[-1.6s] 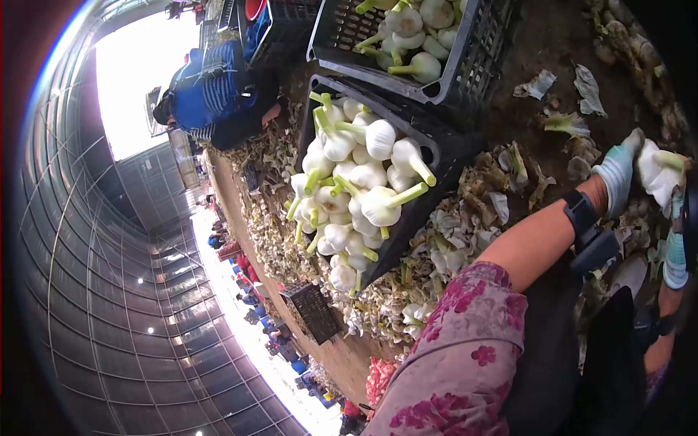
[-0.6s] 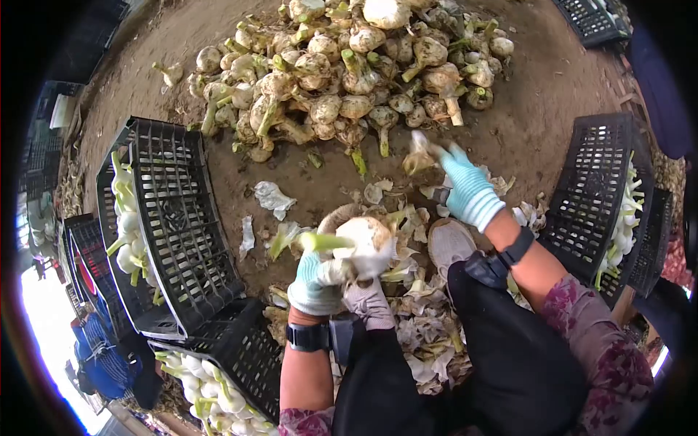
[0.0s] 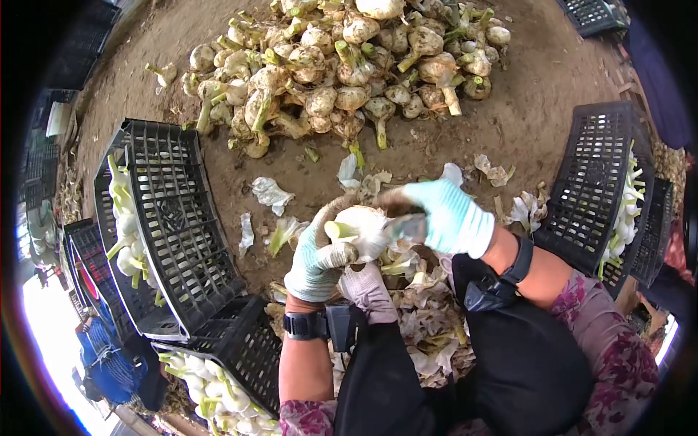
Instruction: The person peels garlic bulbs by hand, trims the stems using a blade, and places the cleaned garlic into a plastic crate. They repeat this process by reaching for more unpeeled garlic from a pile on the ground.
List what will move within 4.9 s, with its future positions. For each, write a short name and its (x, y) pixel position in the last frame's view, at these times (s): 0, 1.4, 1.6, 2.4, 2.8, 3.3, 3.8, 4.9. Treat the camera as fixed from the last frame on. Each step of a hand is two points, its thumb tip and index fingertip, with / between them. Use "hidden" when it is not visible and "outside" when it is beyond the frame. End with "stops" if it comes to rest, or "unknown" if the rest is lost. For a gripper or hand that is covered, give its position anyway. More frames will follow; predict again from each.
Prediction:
large garlic bulb with green stem: (361, 230) (302, 241) (109, 260) hidden hidden hidden hidden hidden
large garlic bulb with green stem: hidden hidden hidden (327, 177) (376, 214) (364, 218) (353, 212) (377, 236)
left hand: (353, 253)/(348, 201) (258, 224)/(283, 218) (127, 300)/(124, 234) (306, 166)/(315, 164) (401, 235)/(363, 180) (387, 241)/(363, 184) (373, 234)/(349, 175) (382, 254)/(367, 204)
right hand: (400, 216)/(388, 203) (372, 217)/(339, 182) (373, 212)/(362, 193) (364, 177)/(360, 145) (391, 194)/(395, 184) (384, 204)/(382, 187) (386, 203)/(380, 207) (420, 186)/(415, 182)

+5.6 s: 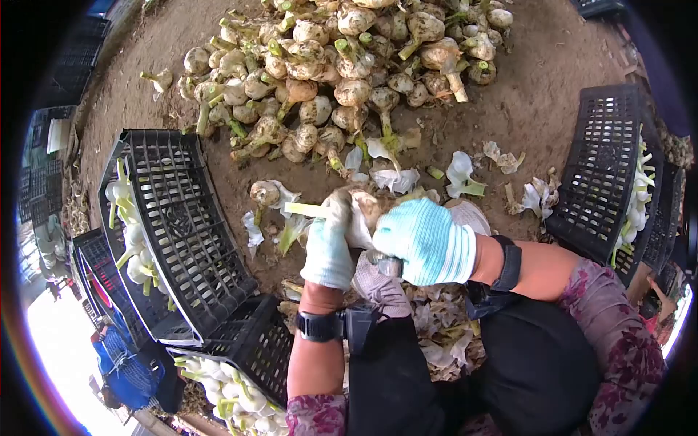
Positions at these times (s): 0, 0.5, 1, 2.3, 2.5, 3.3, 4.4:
large garlic bulb with green stem: (359, 218) (350, 239) (316, 246) (313, 220) (297, 224) (284, 243) hidden
left hand: (337, 195)/(353, 190) (340, 222)/(335, 184) (283, 210)/(317, 207) (274, 208)/(307, 198) (274, 209)/(298, 202) (296, 227)/(295, 217) (606, 371)/(600, 369)
right hand: (393, 255)/(388, 246) (397, 233)/(356, 180) (407, 187)/(400, 177) (352, 323)/(332, 320) (353, 255)/(336, 237) (455, 197)/(423, 185) (598, 343)/(596, 342)

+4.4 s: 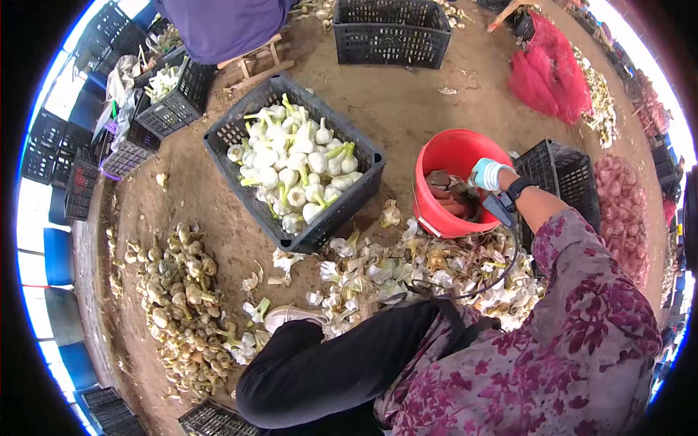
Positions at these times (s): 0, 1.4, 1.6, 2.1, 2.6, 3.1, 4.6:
large garlic bulb with green stem: hidden (258, 352) (254, 368) (255, 362) (257, 347) outside hidden
metal cleaver: (456, 187) (460, 145) (360, 179) (271, 409) (272, 374) hidden hidden
left hand: (262, 347)/(275, 343) (233, 350)/(247, 335) (242, 358)/(251, 342) (261, 371)/(267, 354) (272, 362)/(288, 354) (203, 432)/(205, 426) (219, 390)/(211, 386)
right hand: (475, 181)/(475, 183) (479, 184)/(481, 159) (398, 226)/(388, 193) (335, 376)/(295, 365) (337, 335)/(296, 333) (457, 162)/(448, 152) (198, 351)/(196, 348)

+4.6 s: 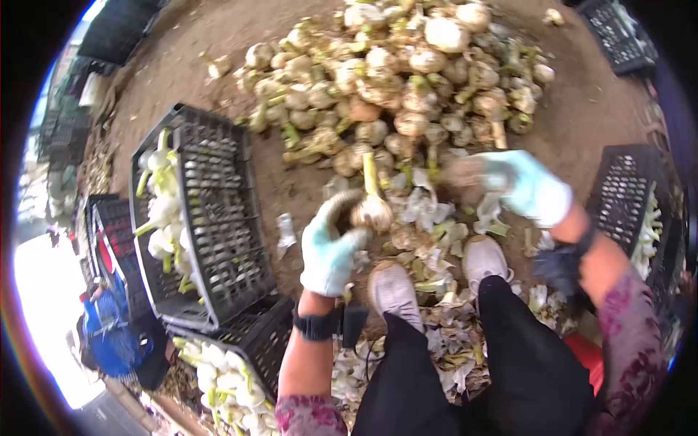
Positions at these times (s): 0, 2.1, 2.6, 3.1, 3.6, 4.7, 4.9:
small garlic bulb with stem: (372, 214) (416, 230) (428, 257) (401, 247) (381, 244) (408, 233) (405, 230)
left hand: (367, 227)/(356, 195) (428, 238)/(406, 203) (436, 278)/(414, 206) (382, 226)/(400, 221) (362, 239)/(370, 208) (372, 199)/(400, 212) (374, 194)/(396, 208)
right hand: (487, 188)/(472, 166) (451, 251)/(438, 242) (461, 236)/(454, 203) (462, 218)/(459, 206) (430, 289)/(420, 278) (439, 239)/(438, 219) (440, 295)/(429, 286)

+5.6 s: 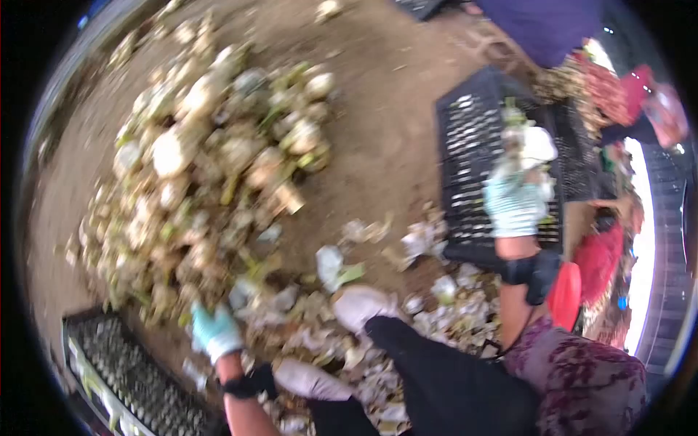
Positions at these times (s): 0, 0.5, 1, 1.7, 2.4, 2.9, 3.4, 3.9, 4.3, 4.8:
garlic bulb with stem: hidden (273, 325) (280, 353) (251, 353) (245, 342) (278, 356) (262, 329) (251, 339) (250, 365) (481, 140)
left hand: (219, 302)/(201, 293) (288, 336)/(271, 312) (290, 370)/(262, 333) (237, 362)/(217, 334) (226, 351)/(227, 320) (266, 381)/(263, 327) (261, 370)/(246, 318) (225, 360)/(222, 333) (217, 370)/(227, 361) (189, 321)/(172, 321)
right hand: (540, 163)/(524, 140) (304, 324)/(297, 318) (294, 332)/(280, 319) (266, 336)/(259, 323) (281, 326)/(274, 320) (328, 251)/(317, 217) (296, 343)/(283, 331) (299, 297)/(272, 266) (310, 283)/(300, 265) (462, 161)/(453, 136)

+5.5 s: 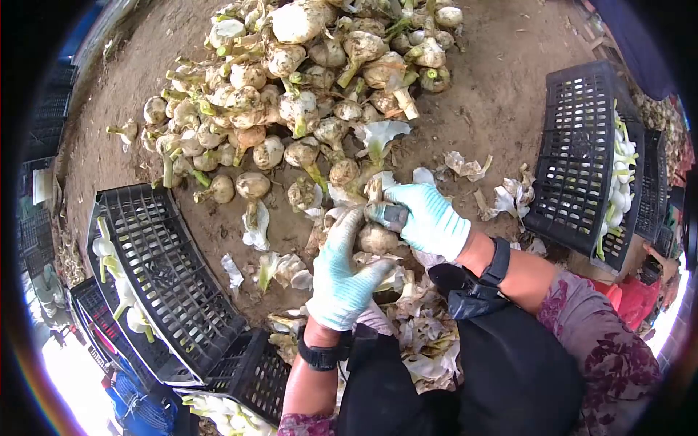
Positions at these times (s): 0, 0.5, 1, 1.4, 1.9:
garlic bulb with stem: (376, 234) (354, 258) (336, 236) (358, 256) (355, 249)
left hand: (382, 263)/(361, 213) (340, 266)/(343, 225) (302, 235)/(325, 217) (347, 277)/(347, 242) (331, 245)/(349, 223)
right hand: (386, 209)/(381, 209) (383, 236)/(377, 226) (381, 244)/(364, 224) (422, 174)/(413, 152) (389, 243)/(387, 227)

